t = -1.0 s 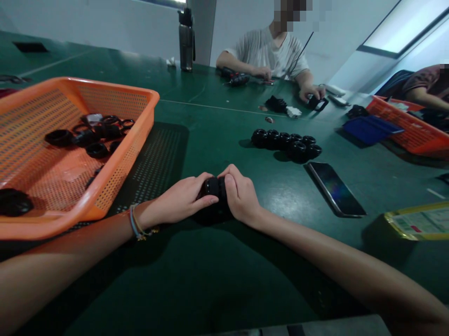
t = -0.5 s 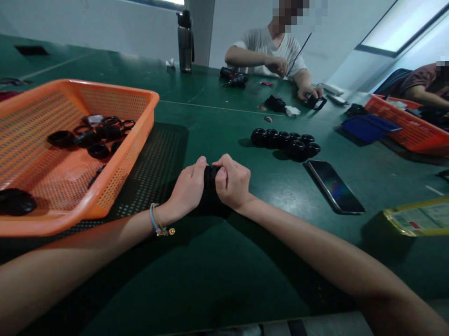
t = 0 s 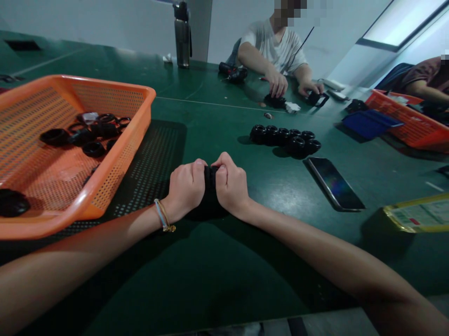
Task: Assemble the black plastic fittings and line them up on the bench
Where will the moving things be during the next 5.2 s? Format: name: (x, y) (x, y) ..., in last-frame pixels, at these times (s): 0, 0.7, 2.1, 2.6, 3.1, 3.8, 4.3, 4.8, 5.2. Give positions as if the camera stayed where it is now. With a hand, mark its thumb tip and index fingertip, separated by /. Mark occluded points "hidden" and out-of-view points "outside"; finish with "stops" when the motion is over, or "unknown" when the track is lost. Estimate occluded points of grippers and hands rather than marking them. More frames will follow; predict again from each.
left hand: (199, 160)/(208, 176) (203, 164)/(208, 173) (193, 161)/(205, 174) (197, 160)/(205, 172) (197, 159)/(203, 172) (193, 159)/(205, 175) (194, 160)/(206, 171) (200, 159)/(203, 167) (200, 158)/(204, 166)
right hand: (220, 166)/(215, 173) (221, 167)/(219, 176) (205, 184)/(204, 169) (208, 176)/(207, 172) (201, 185)/(204, 168) (203, 187)/(204, 168) (204, 181)/(206, 170) (206, 175)/(207, 169) (205, 172)/(206, 166)

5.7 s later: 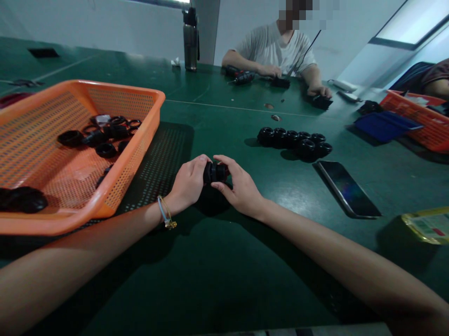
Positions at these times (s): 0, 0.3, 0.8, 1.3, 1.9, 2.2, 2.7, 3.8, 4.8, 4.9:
left hand: (204, 155)/(210, 170) (207, 156)/(210, 169) (203, 161)/(213, 173) (207, 162)/(211, 170) (210, 164)/(209, 171) (214, 166)/(218, 165) (226, 170)/(216, 178) (226, 190)/(218, 169) (227, 183)/(220, 184) (226, 183)/(220, 182)
right hand: (210, 184)/(209, 161) (212, 182)/(211, 163) (211, 190)/(210, 168) (214, 180)/(215, 171) (215, 177)/(213, 174) (218, 184)/(216, 163) (223, 183)/(220, 162) (222, 180)/(220, 168) (227, 193)/(219, 169) (227, 191)/(219, 168)

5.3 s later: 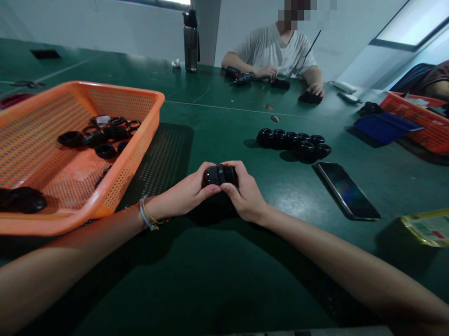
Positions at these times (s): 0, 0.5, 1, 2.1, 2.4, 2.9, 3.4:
black plastic fitting with cap: (220, 175) (220, 175) (227, 182) (222, 178) (223, 179) (220, 168) (237, 155)
left hand: (222, 185)/(219, 175) (222, 187)/(218, 170) (228, 188)/(225, 176) (215, 167)/(216, 174) (217, 169)/(216, 175) (214, 158)/(212, 159) (219, 169)/(223, 164)
right hand: (220, 184)/(220, 169) (222, 174)/(221, 171) (237, 170)/(230, 179) (231, 167)/(230, 179) (231, 166)/(230, 179) (215, 165)/(215, 163) (231, 161)/(233, 148)

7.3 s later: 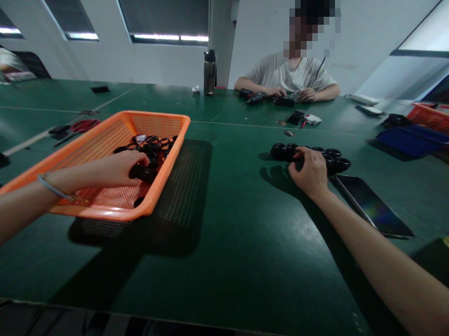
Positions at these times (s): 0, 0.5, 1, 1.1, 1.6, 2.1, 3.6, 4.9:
black plastic fitting with cap: (300, 162) (299, 163) (299, 163) (298, 162) (299, 161) (298, 162) (312, 161) (312, 161)
black threaded fitting body: (146, 174) (149, 159) (153, 141) (168, 134) (250, 200) (263, 198) (257, 197) (260, 201)
black plastic cap nut: (135, 172) (137, 158) (139, 140) (150, 138) hidden hidden (233, 198) (226, 197)
right hand: (291, 164)/(292, 150) (291, 164)/(291, 151) (290, 164)/(290, 151) (290, 163)/(290, 151) (290, 163)/(290, 149) (291, 163)/(290, 149) (265, 180)/(257, 172) (252, 203)/(249, 193)

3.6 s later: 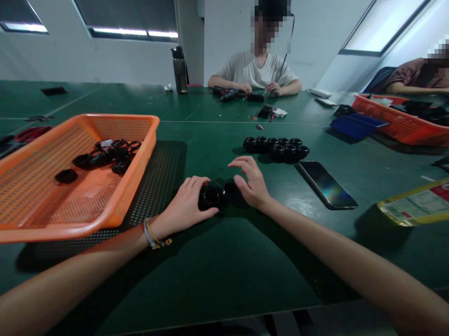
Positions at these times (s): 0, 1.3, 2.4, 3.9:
black threaded fitting body: (232, 191) (235, 195) (221, 193) (221, 195)
left hand: (216, 208)/(212, 185) (208, 202)/(213, 182) (211, 202)/(213, 183) (212, 202)/(212, 186)
right hand: (236, 175)/(229, 168) (227, 198)/(223, 189) (225, 203)/(224, 182) (223, 203)/(219, 187)

